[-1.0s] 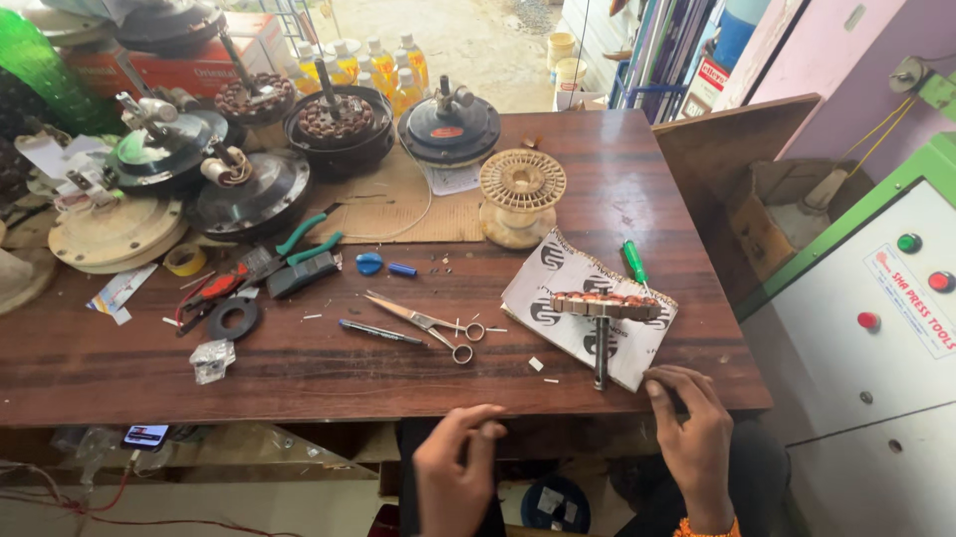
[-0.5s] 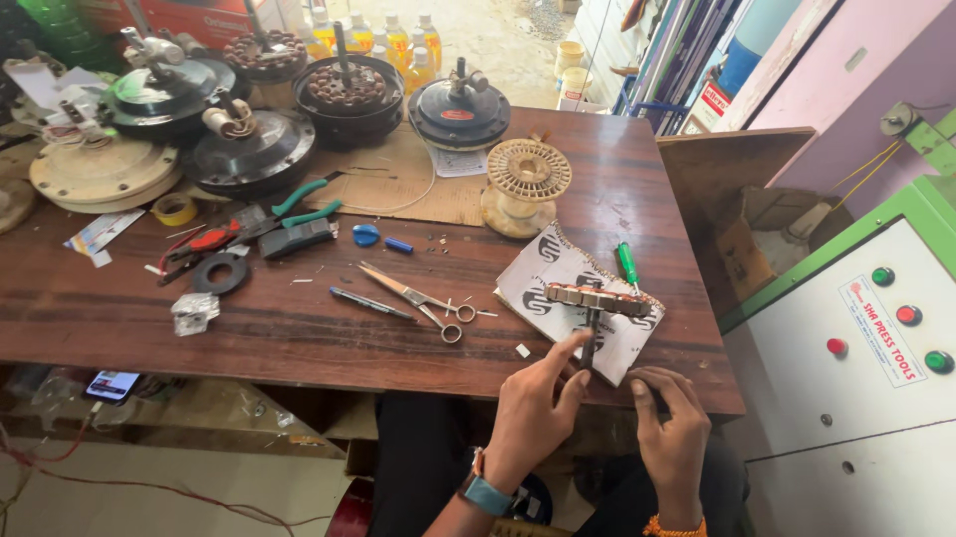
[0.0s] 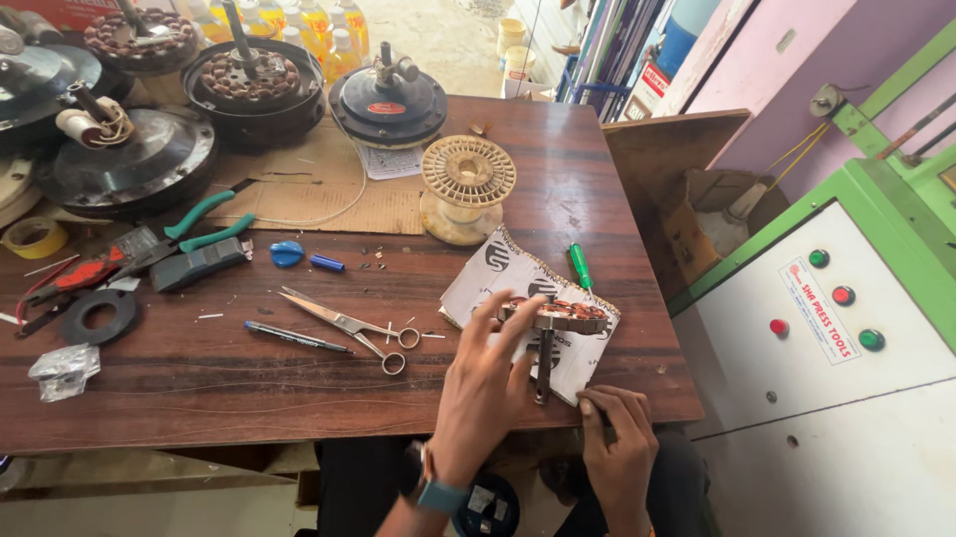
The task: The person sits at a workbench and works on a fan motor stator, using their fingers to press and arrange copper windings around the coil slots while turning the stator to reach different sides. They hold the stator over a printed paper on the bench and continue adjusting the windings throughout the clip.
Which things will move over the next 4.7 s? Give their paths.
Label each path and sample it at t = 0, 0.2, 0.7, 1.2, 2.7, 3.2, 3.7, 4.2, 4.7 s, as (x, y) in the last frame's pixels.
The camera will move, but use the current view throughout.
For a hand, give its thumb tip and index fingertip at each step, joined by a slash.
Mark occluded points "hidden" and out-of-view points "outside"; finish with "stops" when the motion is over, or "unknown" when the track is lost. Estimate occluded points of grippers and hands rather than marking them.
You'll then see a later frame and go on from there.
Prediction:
copper-wound fan stator with shaft: (553, 316) (557, 318) (545, 314) (544, 316) (544, 316) (542, 329) (539, 330) (541, 326) (548, 324)
grey marker pen: (297, 337) (297, 337) (297, 337) (297, 337) (664, 353) (647, 401) (629, 402) (625, 405) (649, 398)
left hand: (528, 354)/(533, 307) (522, 326)/(550, 300) (507, 330)/(514, 269) (533, 369)/(563, 353) (414, 403)/(422, 387) (543, 369)/(551, 323) (544, 373)/(539, 329) (540, 369)/(537, 330) (543, 372)/(546, 318)
right hand: (585, 399)/(585, 391) (588, 405)/(588, 397) (603, 402)/(600, 395) (554, 377)/(550, 360) (601, 376)/(599, 357) (584, 386)/(597, 367) (560, 376)/(574, 367) (554, 377)/(568, 364) (588, 373)/(591, 364)

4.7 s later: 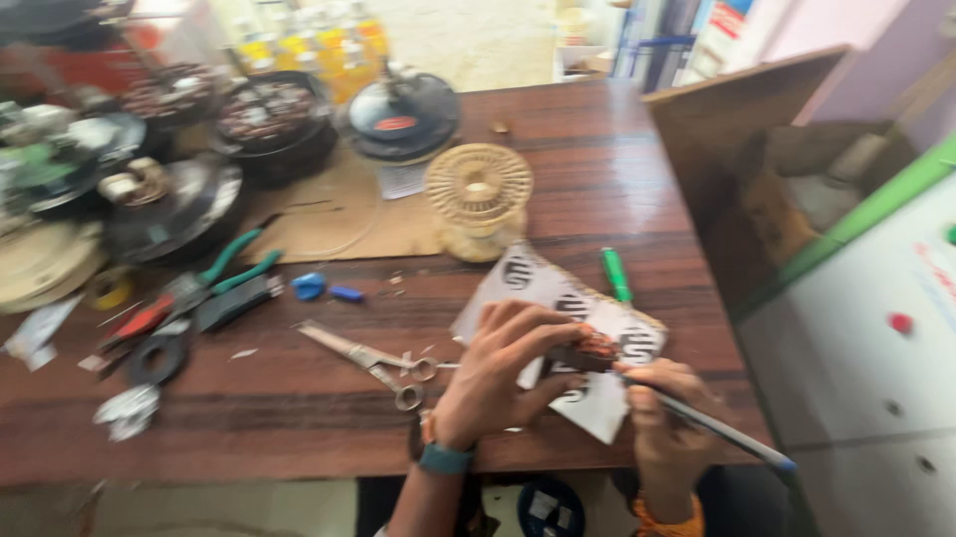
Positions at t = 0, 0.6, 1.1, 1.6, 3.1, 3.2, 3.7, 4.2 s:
copper-wound fan stator with shaft: (575, 345) (562, 336) (562, 336) (562, 336) (562, 336) (562, 336) (562, 336) (564, 324)
grey marker pen: (705, 421) (677, 340) (672, 442) (549, 440) (378, 329) (363, 316) (342, 328) (342, 328)
blue pen cap: (345, 292) (345, 292) (370, 355) (435, 443) hidden (326, 346) (307, 359) (307, 359)
left hand: (584, 387)/(584, 328) (359, 300)/(353, 267) (388, 343)/(392, 323) (450, 441)/(456, 421) (350, 361)/(356, 333) (341, 345)/(340, 316) (474, 388)/(497, 360) (589, 363)/(589, 354)
right hand: (639, 383)/(644, 373) (656, 352)/(658, 336) (656, 440)/(636, 399) (519, 438)/(518, 415) (580, 392)/(574, 386) (580, 384)/(577, 378) (584, 365)/(595, 350) (632, 385)/(624, 382)

